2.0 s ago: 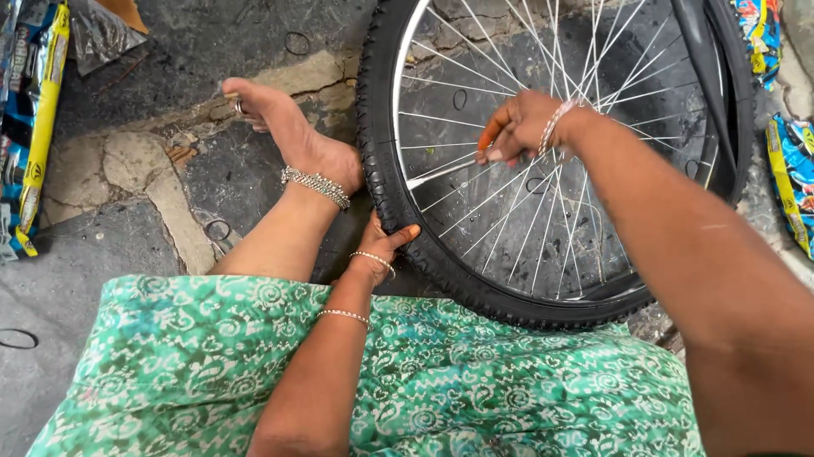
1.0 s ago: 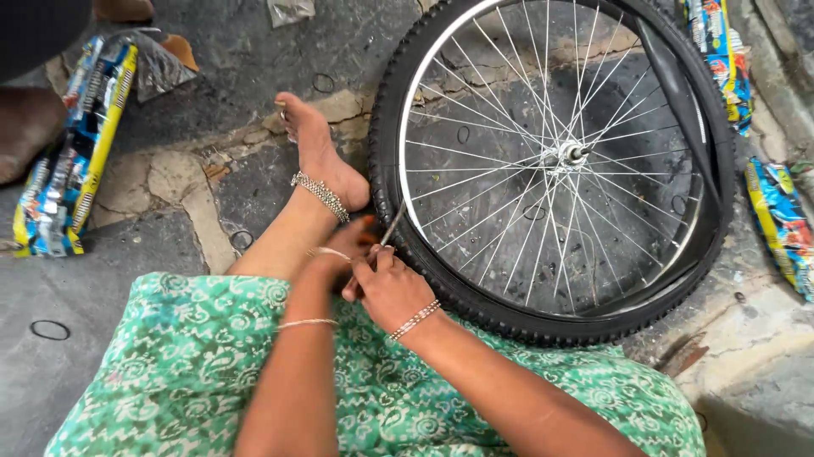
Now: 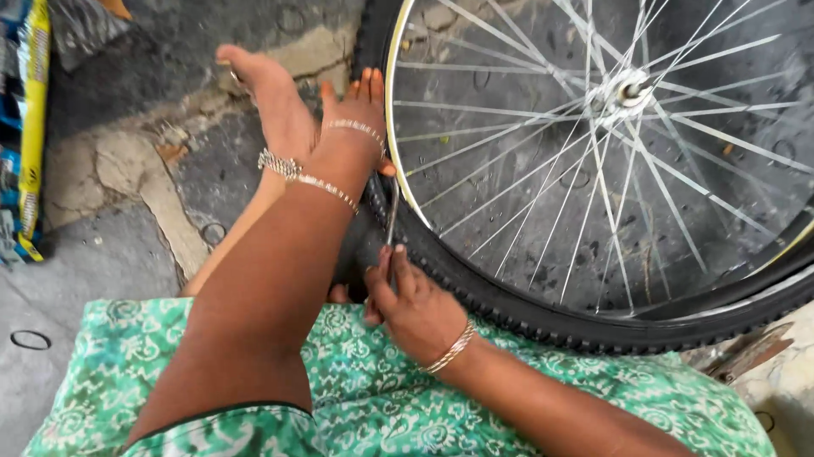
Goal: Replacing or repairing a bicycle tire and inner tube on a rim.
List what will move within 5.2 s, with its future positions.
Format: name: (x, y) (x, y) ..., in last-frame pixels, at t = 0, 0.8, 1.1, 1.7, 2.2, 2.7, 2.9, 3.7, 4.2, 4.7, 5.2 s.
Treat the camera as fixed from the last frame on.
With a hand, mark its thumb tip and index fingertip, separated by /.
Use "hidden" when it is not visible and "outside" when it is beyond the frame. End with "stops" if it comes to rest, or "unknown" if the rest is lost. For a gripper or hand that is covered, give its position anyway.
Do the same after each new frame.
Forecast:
bicycle wheel with black tire and inner tube: (604, 121) (614, 123) (618, 111) (635, 120) (624, 116) (615, 121) (615, 122) (622, 108) (617, 113) (622, 103) (622, 114)
metal tire lever: (389, 235) (495, 200) (627, 232) (718, 249) (581, 234) (556, 251) (542, 241) (507, 246) (446, 286) (439, 282) (514, 286)
left hand: (390, 181)/(376, 74) (387, 184)/(373, 74) (394, 167)/(363, 74) (409, 116)/(394, 109) (417, 154)/(412, 138) (412, 153)/(355, 122) (410, 156)/(377, 112) (423, 201)/(393, 119) (431, 211)/(400, 114) (432, 213)/(404, 147) (436, 237)/(399, 150)
right hand: (382, 308)/(380, 261) (531, 216)/(516, 198) (736, 277)/(692, 246) outside/(794, 280) (702, 281)/(653, 249) (631, 271)/(608, 250) (596, 252)/(574, 236) (514, 248)/(514, 242) (430, 343)/(436, 325) (424, 334)/(431, 321) (517, 318)/(510, 292)

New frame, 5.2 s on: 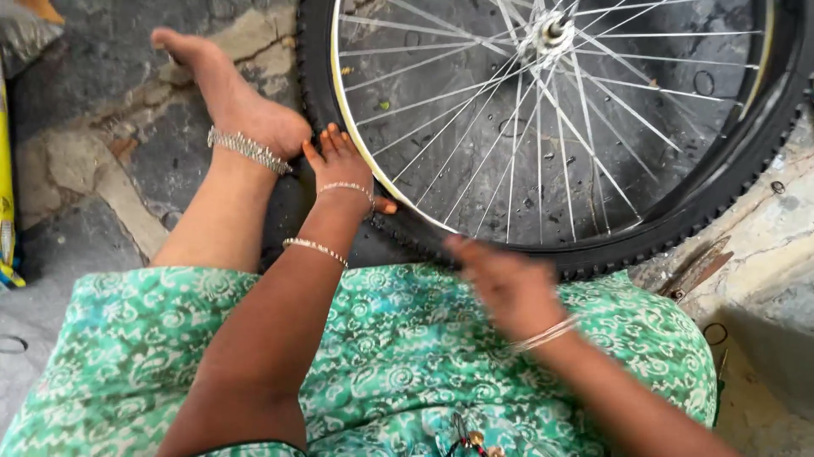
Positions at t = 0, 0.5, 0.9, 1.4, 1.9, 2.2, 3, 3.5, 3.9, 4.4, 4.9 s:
bicycle wheel with black tire and inner tube: (549, 70) (538, 87) (528, 91) (518, 90) (543, 99) (558, 106) (536, 107) (509, 106) (507, 107) (575, 88) (616, 115)
metal tire lever: (460, 246) (508, 215) (487, 210) (439, 279) (424, 265) (430, 252) (502, 197) (495, 200) (470, 255) (472, 284) (695, 372)
left hand: (392, 215)/(343, 133) (390, 215)/(339, 134) (392, 217)/(341, 135) (394, 211)/(342, 132) (381, 180)/(343, 111) (410, 210)/(361, 151) (422, 225)/(362, 154) (424, 227)/(365, 154) (425, 227)/(366, 155) (434, 220)/(374, 147) (451, 227)/(381, 171)
right hand: (467, 277)/(458, 253) (553, 216)/(535, 202) (508, 193)/(505, 192) (431, 324)/(437, 299) (409, 328)/(403, 299) (442, 315)/(425, 293) (538, 181)/(523, 184) (512, 189)/(506, 174) (472, 293)/(461, 272) (472, 371)/(455, 343) (688, 436)/(669, 412)

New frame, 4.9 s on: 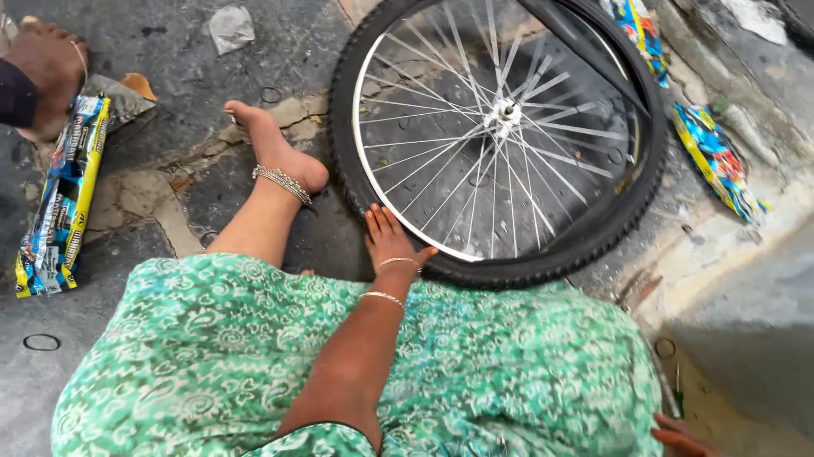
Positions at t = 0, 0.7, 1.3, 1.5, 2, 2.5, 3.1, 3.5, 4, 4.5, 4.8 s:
bicycle wheel with black tire and inner tube: (499, 127) (512, 204) (512, 204) (512, 204) (525, 186) (497, 154) (496, 193) (512, 183) (510, 147) (501, 138) (503, 136)
metal tire lever: (664, 387) outside hidden hidden hidden hidden hidden hidden (484, 270) (478, 247) (469, 230)
left hand: (436, 248)/(381, 206) (376, 360)/(366, 310) (421, 361)/(404, 332) (439, 390)/(443, 363) (412, 233)/(387, 215) (392, 238)/(371, 238) (456, 316)/(437, 320) (371, 303)/(406, 240) (382, 268)/(414, 246) (389, 260)/(415, 247) (388, 260)/(416, 247)
right hand: (665, 446)/(647, 426) outside outside outside (624, 333)/(641, 315) (687, 228)/(666, 238) (680, 221)/(698, 237) (643, 216)/(651, 222) (518, 283)/(504, 268) (510, 245)/(501, 238) (490, 217)/(486, 217)

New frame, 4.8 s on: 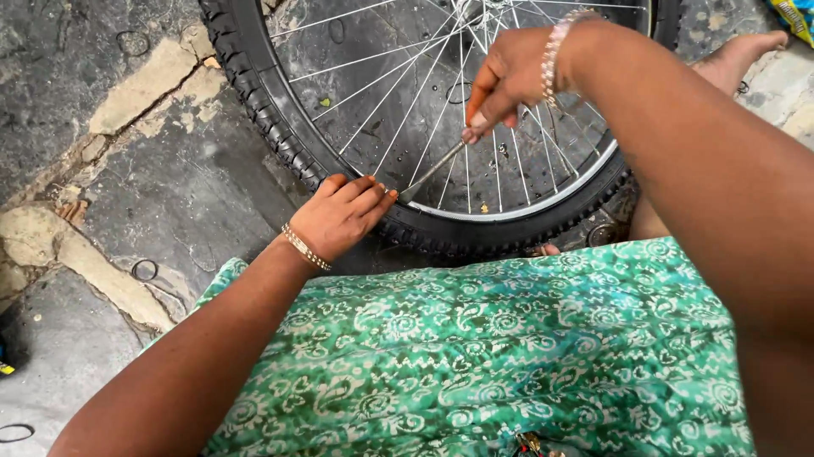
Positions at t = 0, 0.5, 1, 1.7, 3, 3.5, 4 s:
bicycle wheel with black tire and inner tube: (452, 58) (433, 82) (417, 79) (435, 89) (389, 88) (405, 122) (394, 151)
metal tire lever: (454, 151) (448, 153) (456, 165) (419, 258) (469, 266) (479, 285) (499, 307)
left hand: (368, 216)/(395, 191) (365, 239)/(396, 196) (368, 246)/(402, 194) (375, 243)/(390, 185) (312, 186)/(298, 194) (335, 204)/(313, 179) (343, 218)/(330, 194)
right hand: (477, 129)/(472, 127) (463, 120)/(463, 120) (469, 137)/(471, 135) (412, 319)/(415, 290) (499, 312)/(481, 291) (512, 342)/(500, 286) (524, 361)/(533, 323)

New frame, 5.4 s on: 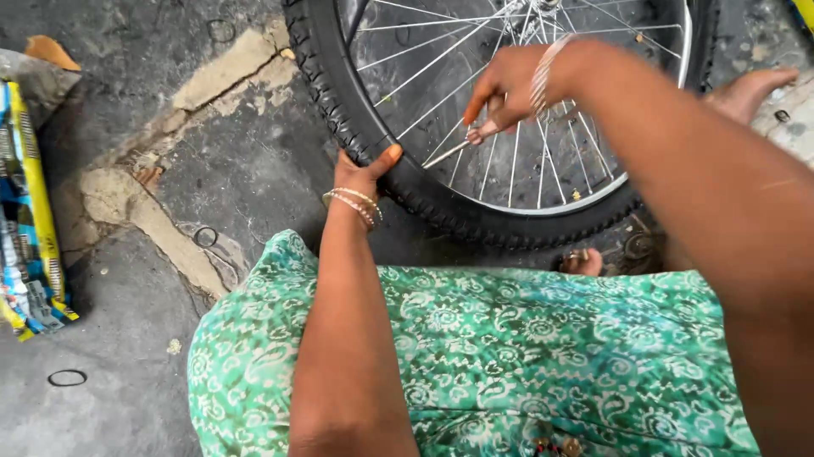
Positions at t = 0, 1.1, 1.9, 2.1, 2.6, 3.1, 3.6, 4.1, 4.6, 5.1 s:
bicycle wheel with black tire and inner tube: (509, 57) (498, 42) (502, 50) (506, 55) (505, 63) (509, 69) (504, 55) (503, 55) (479, 46) (480, 40)
metal tire lever: (463, 143) (459, 224) (595, 183) (595, 179) (578, 168) (575, 203) (526, 255) (530, 254) (541, 241) (540, 233)
left hand: (397, 153)/(368, 133) (385, 155)/(367, 131) (393, 147)/(383, 129) (392, 149)/(381, 129) (394, 149)/(384, 129) (399, 147)/(391, 129) (417, 156)/(387, 122) (462, 216)/(476, 193) (458, 229)/(460, 217) (451, 228)/(468, 195)
right hand: (489, 132)/(472, 120) (490, 288)/(475, 274) (656, 174)/(640, 155) (656, 158)/(651, 141) (611, 137)/(600, 126) (592, 199)/(586, 187) (508, 306)/(512, 269) (516, 309)/(522, 267) (563, 288)/(559, 247) (551, 270)/(558, 256)

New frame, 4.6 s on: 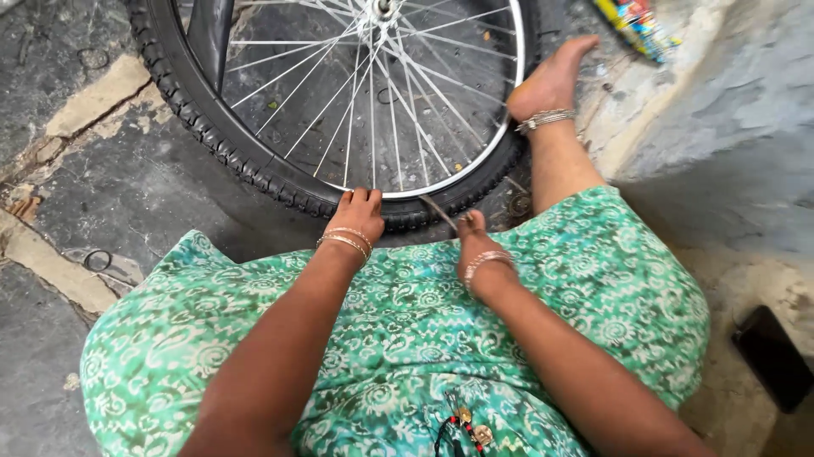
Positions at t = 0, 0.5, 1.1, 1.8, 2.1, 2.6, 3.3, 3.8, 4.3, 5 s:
bicycle wheel with black tire and inner tube: (350, 53) (348, 48) (361, 60) (375, 55) (382, 60) (387, 66) (360, 56) (363, 47) stops
metal tire lever: (446, 218) (440, 210) (438, 240) (408, 148) (404, 146) (395, 157) (374, 222) (436, 212) (460, 185) (484, 178)
left hand: (371, 222)/(372, 212) (367, 224)/(376, 190) (363, 228)/(375, 188) (310, 196)/(337, 176) (316, 193)/(347, 176) (328, 190)/(358, 173) (344, 195)/(345, 172) (324, 196)/(337, 182) (327, 175)/(336, 171) (334, 189)/(335, 179)
right hand: (473, 256)/(464, 221) (456, 241)/(462, 228) (455, 270)/(461, 247) (440, 133)/(424, 136) (431, 124)/(416, 130) (403, 148)/(409, 143) (395, 270)/(377, 241) (471, 243)/(456, 226) (473, 152)/(473, 159) (520, 95)/(477, 117)

